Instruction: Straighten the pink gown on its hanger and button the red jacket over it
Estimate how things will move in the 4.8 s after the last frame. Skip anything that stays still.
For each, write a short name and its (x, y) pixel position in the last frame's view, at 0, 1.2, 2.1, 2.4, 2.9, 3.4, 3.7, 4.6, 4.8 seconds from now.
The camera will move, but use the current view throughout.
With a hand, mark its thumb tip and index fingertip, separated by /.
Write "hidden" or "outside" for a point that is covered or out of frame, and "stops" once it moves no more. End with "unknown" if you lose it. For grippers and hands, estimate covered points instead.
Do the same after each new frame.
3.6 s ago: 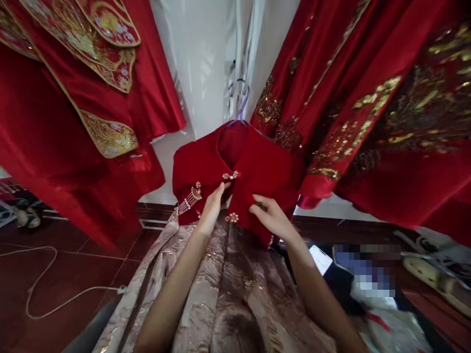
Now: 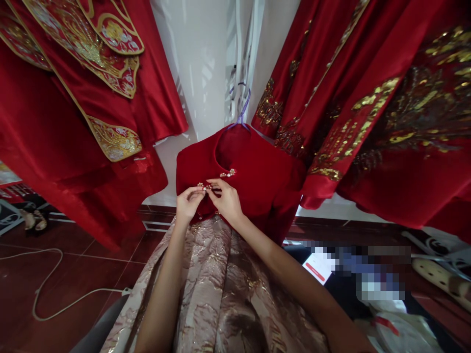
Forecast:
left hand: (205, 193)/(203, 189) (203, 223)/(203, 219) (219, 224)/(218, 221) (219, 222)/(219, 219) (220, 224)/(218, 218) (220, 225)/(217, 219) (222, 225)/(219, 222) (219, 223)/(220, 223) (219, 222)/(217, 220)
right hand: (210, 190)/(207, 182) (220, 225)/(226, 222) (222, 219)/(222, 213) (223, 218)/(222, 214) (224, 217)/(222, 213) (225, 219)/(220, 214) (224, 220)/(220, 213) (223, 220)/(220, 214) (225, 223)/(221, 214)

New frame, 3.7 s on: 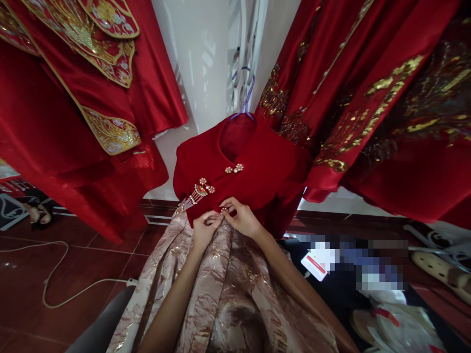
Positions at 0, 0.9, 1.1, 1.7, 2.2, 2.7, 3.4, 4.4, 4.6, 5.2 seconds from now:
left hand: (224, 219)/(221, 216) (221, 217)/(222, 217) (221, 216)/(218, 214) (223, 219)/(221, 214) (221, 218)/(218, 215) (222, 218)/(219, 215) (223, 217)/(219, 216) (211, 187)/(210, 187) (218, 182)/(223, 185) (235, 175)/(234, 171)
right hand: (226, 213)/(222, 207) (225, 214)/(222, 208) (227, 217)/(223, 208) (233, 209)/(230, 203) (226, 216)/(223, 210) (227, 215)/(222, 210) (227, 218)/(223, 213) (234, 220)/(231, 216) (235, 222)/(232, 218) (240, 222)/(237, 218)

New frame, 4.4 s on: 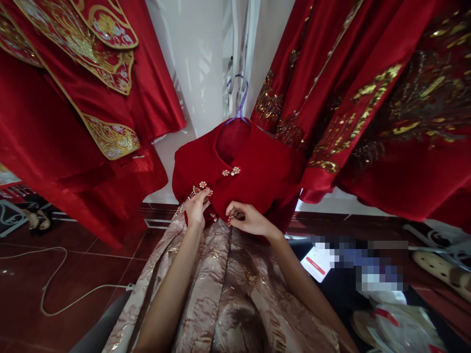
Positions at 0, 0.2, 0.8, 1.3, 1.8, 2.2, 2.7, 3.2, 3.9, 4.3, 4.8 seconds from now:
red velvet jacket: (237, 179) (237, 179) (239, 180) (240, 181) (241, 183) (240, 159) (237, 156) (209, 182) (180, 209) stops
pink brocade gown: (223, 288) (223, 288) (223, 288) (223, 288) (223, 288) (223, 288) (223, 288) (227, 264) stops
purple wire hanger: (239, 114) (239, 114) (239, 114) (239, 114) (239, 114) (239, 114) (239, 114) (241, 134) stops
left hand: (209, 190)/(208, 190) (216, 184)/(221, 188) (231, 178)/(231, 174) (236, 175)/(236, 176) (228, 168)/(227, 164) (199, 163)/(193, 140) (174, 147)/(173, 148) unknown
right hand: (231, 222)/(229, 218) (232, 224)/(229, 220) (238, 224)/(235, 220) (238, 224)/(234, 220) (236, 159)/(233, 149) (243, 162)/(265, 152) (275, 152)/(285, 157) (285, 145)/(286, 153) (291, 147)/(287, 148) (297, 145)/(294, 145) (311, 166)/(308, 167)

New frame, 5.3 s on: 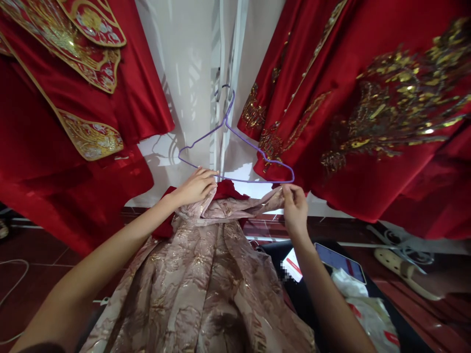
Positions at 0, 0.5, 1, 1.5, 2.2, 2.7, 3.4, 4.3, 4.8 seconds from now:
red velvet jacket: (224, 191) (224, 191) (224, 191) (224, 191) (224, 191) (224, 191) (224, 191) (160, 177) (186, 176)
pink brocade gown: (208, 272) (205, 274) (204, 274) (208, 270) (207, 263) (207, 264) (208, 262) (204, 262) (205, 278)
purple wire hanger: (228, 144) (220, 145) (220, 145) (224, 143) (225, 140) (225, 140) (226, 139) (226, 142) (225, 133)
left hand: (214, 186)/(216, 188) (199, 185)/(202, 184) (201, 184)/(201, 186) (221, 187)/(219, 191) (166, 165)/(166, 165) (161, 165)/(161, 164) (168, 165)/(173, 165) (171, 130)/(167, 141) (204, 140)/(201, 146)
right hand: (287, 188)/(284, 188) (295, 183)/(291, 183) (297, 183)/(292, 182) (273, 151)/(270, 153) (267, 145)/(270, 150) (266, 145)/(270, 150) (266, 146)/(270, 151) (263, 149)/(268, 155) unknown

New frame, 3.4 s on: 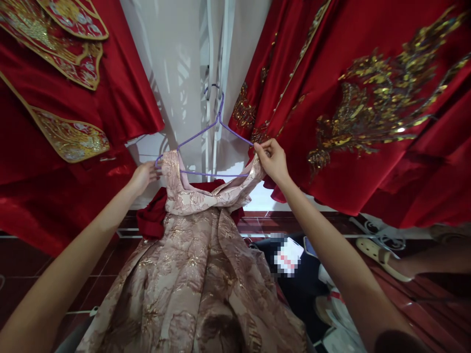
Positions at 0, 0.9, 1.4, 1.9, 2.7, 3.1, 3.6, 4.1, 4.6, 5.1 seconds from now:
red velvet jacket: (153, 214) (150, 180) (176, 178) (178, 175) (213, 167) (219, 182) (214, 185) (211, 185) stops
pink brocade gown: (201, 265) (200, 268) (199, 277) (199, 292) stops
purple wire hanger: (217, 139) (218, 141) (216, 133) (214, 120) stops
left hand: (158, 166)/(163, 166) (160, 130)/(156, 141) (195, 140)/(192, 146) (186, 148)/(179, 152) (191, 154)/(187, 154) (190, 153)/(186, 154) (207, 162)/(204, 171) (209, 179)/(208, 170) (210, 186)/(208, 182) (212, 187)/(209, 182)

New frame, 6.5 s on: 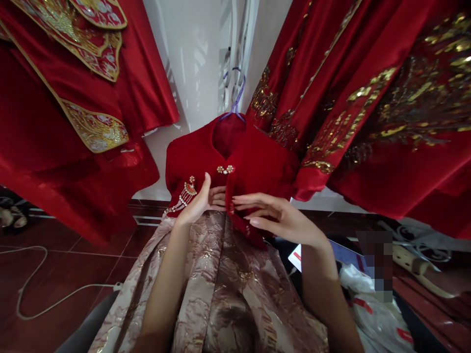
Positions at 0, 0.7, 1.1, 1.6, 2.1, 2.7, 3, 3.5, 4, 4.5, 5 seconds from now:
left hand: (208, 177)/(233, 190) (220, 209)/(227, 208) (201, 188)/(194, 181) (197, 188)/(193, 181) (195, 184)/(193, 179) (195, 189)/(191, 183) (196, 208)/(187, 203) (191, 207)/(184, 200) (201, 217)/(198, 210) stops
right hand: (251, 219)/(239, 199) (225, 214)/(222, 197) (229, 206)/(225, 201) (212, 196)/(213, 191) (200, 181)/(199, 179) (202, 185)/(200, 181) (218, 206)/(216, 205) (210, 221)/(214, 212) (222, 217)/(224, 210) (212, 228)/(217, 221) (209, 223)/(209, 213)

